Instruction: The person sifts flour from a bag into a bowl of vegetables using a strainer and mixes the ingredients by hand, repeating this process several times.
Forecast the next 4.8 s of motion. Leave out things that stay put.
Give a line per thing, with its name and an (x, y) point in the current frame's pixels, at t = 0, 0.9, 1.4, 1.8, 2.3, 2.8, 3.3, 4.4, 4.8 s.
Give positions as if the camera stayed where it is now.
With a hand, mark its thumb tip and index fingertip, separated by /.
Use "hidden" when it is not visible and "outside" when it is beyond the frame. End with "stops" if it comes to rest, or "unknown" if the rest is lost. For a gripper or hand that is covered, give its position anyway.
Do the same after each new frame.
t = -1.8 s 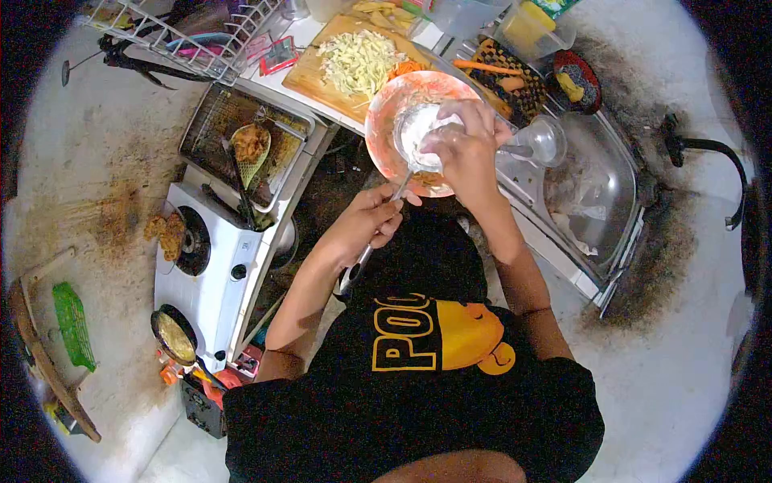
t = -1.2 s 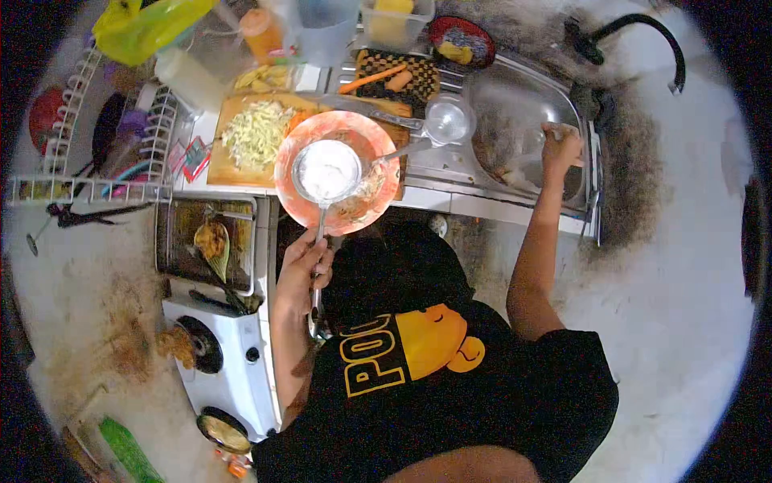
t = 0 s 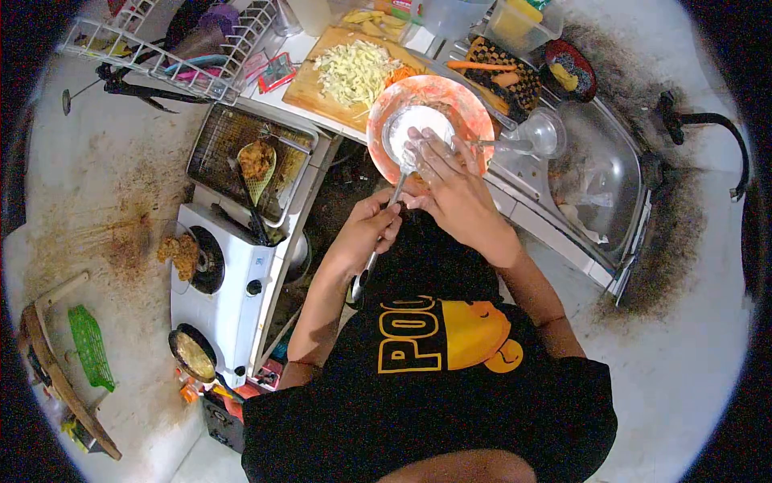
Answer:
metal strainer with long handle: (419, 138) (414, 133) (418, 129) (420, 131) (422, 147) (420, 161) (422, 147) (421, 135) (425, 137)
left hand: (400, 207)/(413, 198) (397, 201)/(410, 194) (400, 198)/(413, 188) (399, 201)/(412, 190) (385, 210)/(400, 210) (373, 210)/(388, 221) (378, 196)/(391, 204) (387, 187)/(401, 190) (390, 189)/(404, 194)
right hand: (413, 201)/(416, 153) (445, 180)/(444, 132) (463, 172)/(460, 135) (453, 189)/(445, 158) (467, 174)/(455, 163) (460, 182)/(442, 162) (458, 176)/(438, 163) (443, 189)/(419, 155) (452, 177)/(436, 139)

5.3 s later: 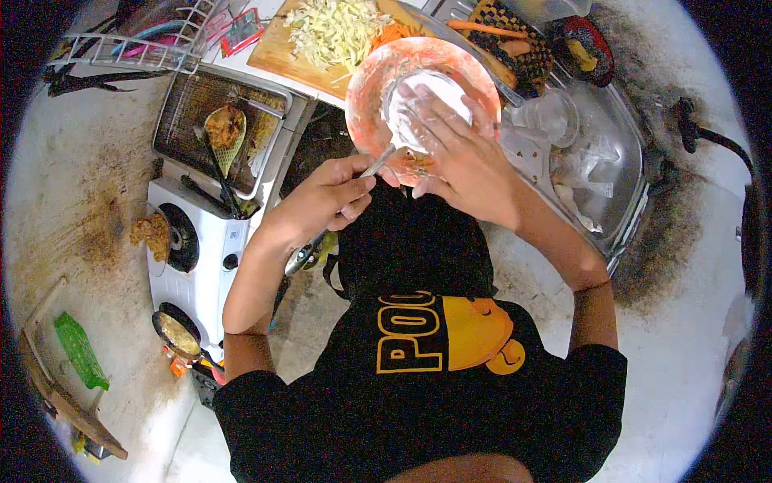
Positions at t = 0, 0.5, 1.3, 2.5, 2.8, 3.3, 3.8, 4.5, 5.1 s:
metal strainer with long handle: (422, 115) (415, 109) (425, 121) (438, 108) (431, 105) (422, 105) (432, 106) (435, 116) (435, 118)
left hand: (376, 181)/(393, 183) (370, 178)/(386, 181) (382, 190)/(396, 192) (379, 173)/(390, 166) (384, 176)/(395, 172) (394, 184)/(401, 180) (400, 182)/(408, 177) (398, 193)/(408, 187) (401, 194)/(411, 184)
right hand: (423, 181)/(411, 117) (444, 160)/(437, 93) (433, 115)/(433, 101) (602, 170)/(616, 170) (634, 156)/(648, 156) (399, 167)/(428, 98) (406, 181)/(427, 105) (430, 215)/(437, 133) (446, 216)/(453, 138)

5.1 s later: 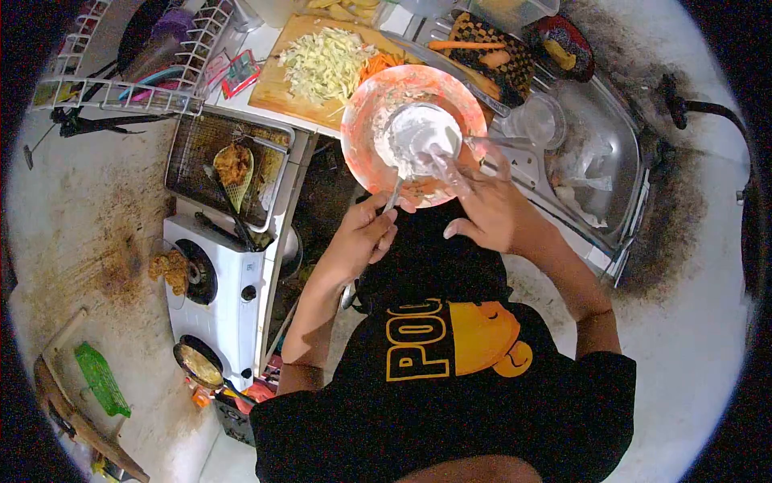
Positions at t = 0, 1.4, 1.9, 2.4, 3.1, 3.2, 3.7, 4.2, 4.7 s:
metal strainer with long handle: (423, 140) (426, 131) (372, 110) (373, 119) (383, 134) (381, 135) (402, 145) (398, 146) (436, 155)
metal spoon: hidden (478, 131) (446, 141) (446, 141) hidden hidden hidden hidden hidden
left hand: (400, 214)/(408, 203) (398, 214)/(401, 191) (360, 193)/(370, 182) (352, 199)/(366, 194) (371, 217)/(385, 210) (373, 218)/(386, 213) (387, 226)/(399, 222) (384, 224)/(396, 222) (414, 229)/(422, 229)
right hand: (444, 230)/(441, 157) (483, 142)/(485, 129) (461, 110)/(458, 95) (465, 132)/(460, 116) (428, 181)/(426, 137) (427, 177)/(426, 133) (428, 163)/(409, 127) (455, 172)/(436, 138) (442, 193)/(421, 158)

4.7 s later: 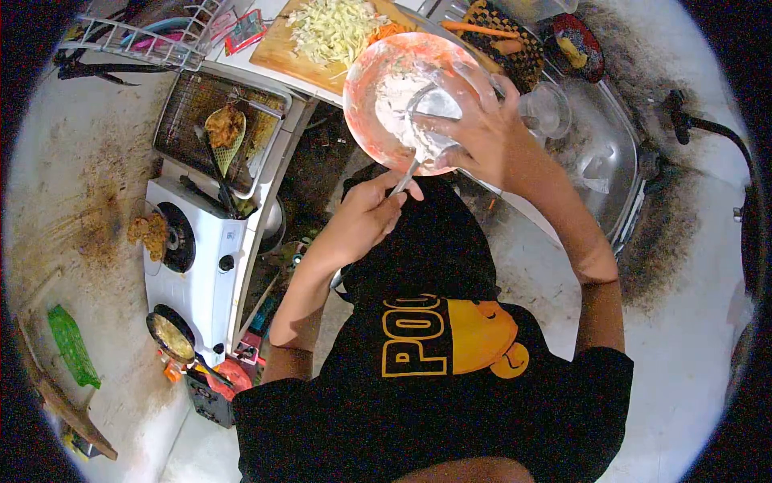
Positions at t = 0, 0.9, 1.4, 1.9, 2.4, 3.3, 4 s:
metal strainer with long handle: (442, 121) (419, 95) (417, 92) (403, 92) (407, 78) (415, 76) (400, 117)
left hand: (411, 195)/(419, 198) (385, 174)/(394, 163) (383, 178)/(393, 171) (368, 161)/(364, 153) (369, 138)/(364, 128) (370, 141)/(370, 140) (384, 174)/(380, 166)
right hand: (444, 162)/(426, 122) (476, 142)/(465, 116) (451, 115)/(438, 70) (489, 117)/(486, 95) (436, 92)/(422, 55) (436, 95)/(427, 80) (456, 111)/(457, 81)

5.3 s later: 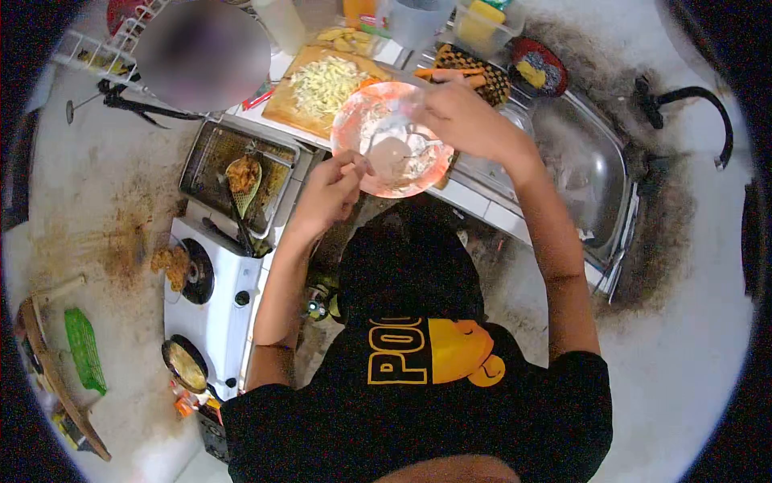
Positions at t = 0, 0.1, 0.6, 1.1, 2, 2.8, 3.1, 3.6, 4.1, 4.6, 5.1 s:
metal strainer with long handle: (402, 117) (398, 114) (328, 97) (472, 135) (588, 183) (628, 148) (628, 147) (615, 172) (603, 187) stops
clear plastic bag of flour: hidden hidden (574, 219) (574, 219) (594, 209) (639, 177) (638, 166) (625, 162) (616, 166) (626, 167) (629, 169)
left hand: (367, 167)/(372, 176) (362, 168)/(366, 177) (303, 169)/(317, 176) (432, 202)/(437, 212) (567, 213)/(564, 218) (622, 192)/(607, 198) (625, 188)/(609, 197) (605, 206)/(605, 210) (588, 222)/(594, 224) stops
right hand: (406, 117)/(407, 106) (415, 122)/(417, 113) (451, 132)/(453, 118) (587, 198)/(586, 195) (601, 199)/(602, 191) (673, 154)/(655, 137) (643, 195)/(633, 172) (632, 190)/(624, 179) (637, 165)/(629, 158) (643, 166)/(645, 145) (650, 169)/(646, 158)

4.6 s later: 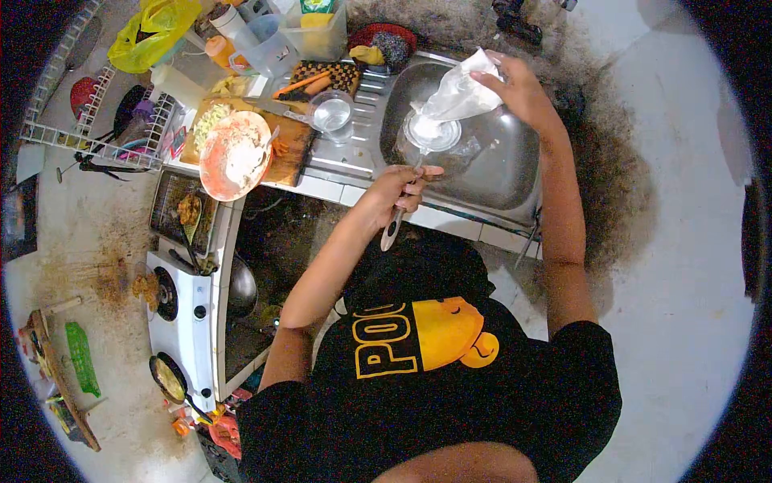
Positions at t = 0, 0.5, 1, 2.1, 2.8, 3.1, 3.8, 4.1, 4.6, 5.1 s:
metal strainer with long handle: (433, 129) (432, 130) (406, 133) (406, 138) (243, 140) (208, 158) (203, 143) stops
clear plastic bag of flour: (461, 91) (468, 91) (460, 124) (448, 145) stops
left hand: (422, 171)/(442, 173) (421, 173)/(441, 174) (392, 187)/(411, 187) (387, 194)/(405, 193) (241, 208)/(262, 199) (214, 212)/(230, 199) (203, 190)/(213, 187) (197, 189)/(209, 185) (196, 189)/(208, 186) (198, 192)/(207, 191)
right hand: (475, 76)/(482, 56) (485, 75)/(487, 68) (483, 119)/(473, 120) (439, 111)/(433, 101) (274, 141)/(256, 122) (243, 159)/(219, 155) (234, 148)/(220, 143) (226, 154)/(215, 143) (225, 163)/(209, 149) (227, 168)/(213, 154)

